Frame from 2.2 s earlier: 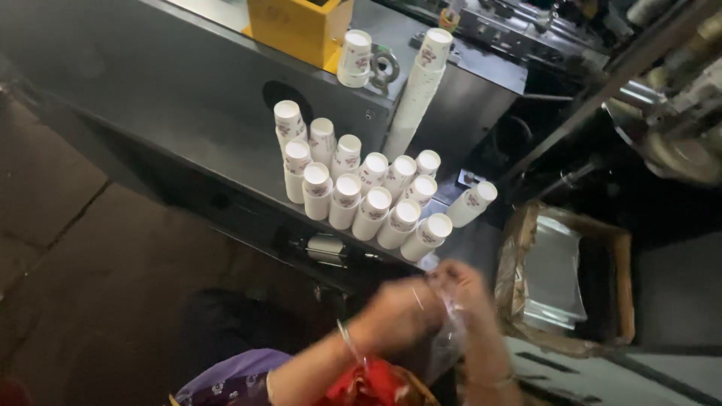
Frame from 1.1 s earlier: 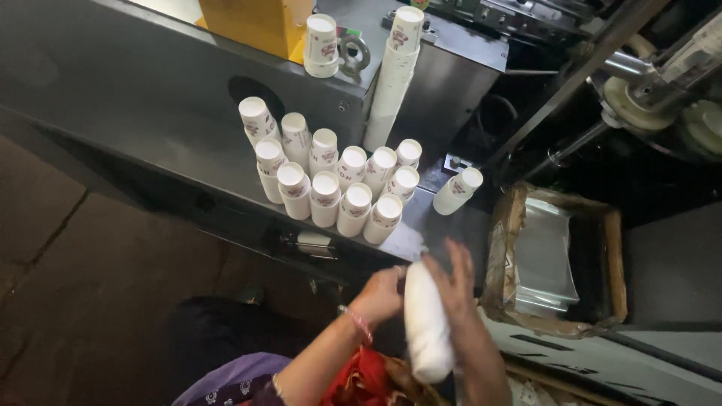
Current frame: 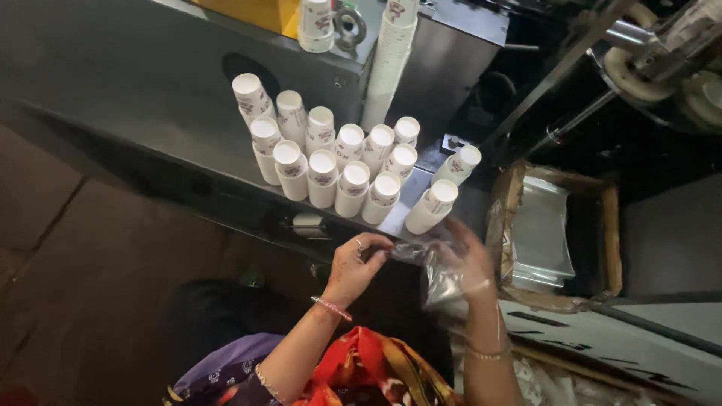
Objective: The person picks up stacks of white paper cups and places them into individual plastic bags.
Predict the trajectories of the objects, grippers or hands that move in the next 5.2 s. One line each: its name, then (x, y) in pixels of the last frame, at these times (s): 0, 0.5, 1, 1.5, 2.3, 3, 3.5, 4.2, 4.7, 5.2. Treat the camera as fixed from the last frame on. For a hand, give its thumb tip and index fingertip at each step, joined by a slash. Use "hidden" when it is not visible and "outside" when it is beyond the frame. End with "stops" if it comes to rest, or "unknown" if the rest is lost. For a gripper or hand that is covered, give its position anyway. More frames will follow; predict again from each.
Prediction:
clear plastic bag: (442, 271) (465, 341) (505, 349) hidden hidden hidden hidden hidden hidden hidden
clear plastic bag: hidden hidden hidden hidden hidden (553, 276) (483, 314) (420, 309) (407, 337) (408, 341)
left hand: (384, 254)/(388, 245) (456, 313)/(453, 305) (528, 316)/(530, 307) (548, 289)/(561, 271) (508, 294)/(505, 286) (546, 293)/(550, 266) (452, 256)/(466, 279) (362, 256)/(372, 254) (399, 270)/(387, 276) (399, 306)/(414, 295)
right hand: (438, 244)/(446, 222) (477, 312)/(483, 294) (518, 349)/(522, 337) (548, 302)/(545, 285) (525, 238)/(531, 232) (563, 274)/(570, 272) (502, 300)/(505, 295) (447, 288)/(444, 287) (447, 233)/(453, 223) (455, 237)/(451, 227)

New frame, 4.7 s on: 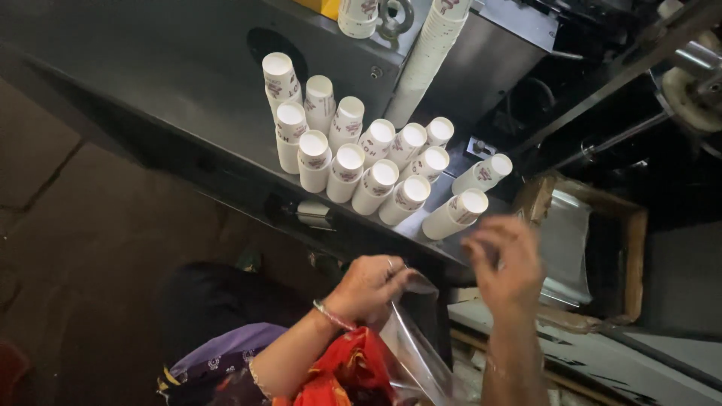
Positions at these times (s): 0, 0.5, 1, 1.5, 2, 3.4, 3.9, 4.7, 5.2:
stack of white paper cups: (455, 215) (455, 215) (455, 215) (455, 215) (416, 261) hidden hidden hidden hidden
stack of white paper cups: (426, 166) (426, 166) (426, 166) (426, 166) (426, 166) (426, 166) (426, 166) (440, 208) (437, 210)
clear plastic bag: (414, 344) (415, 349) (428, 342) (461, 287) (417, 272) hidden hidden hidden hidden
clear plastic bag: hidden hidden hidden (398, 324) (398, 324) (407, 311) (411, 284) (405, 299) (426, 315)
left hand: (411, 275)/(397, 279) (409, 312)/(426, 302) (414, 282)/(422, 282) (434, 268)/(441, 267) (396, 242)/(396, 239) (406, 258)/(409, 243) (384, 243)/(394, 241) (396, 273)/(398, 273) (421, 288)/(438, 271)
right hand: (468, 242)/(476, 234) (475, 248)/(473, 237) (464, 295)/(453, 296) (457, 246)/(453, 249) (428, 234)/(432, 226) (409, 291)/(413, 292) (442, 279)/(445, 281) (455, 217)/(470, 204) (425, 296)/(422, 271)

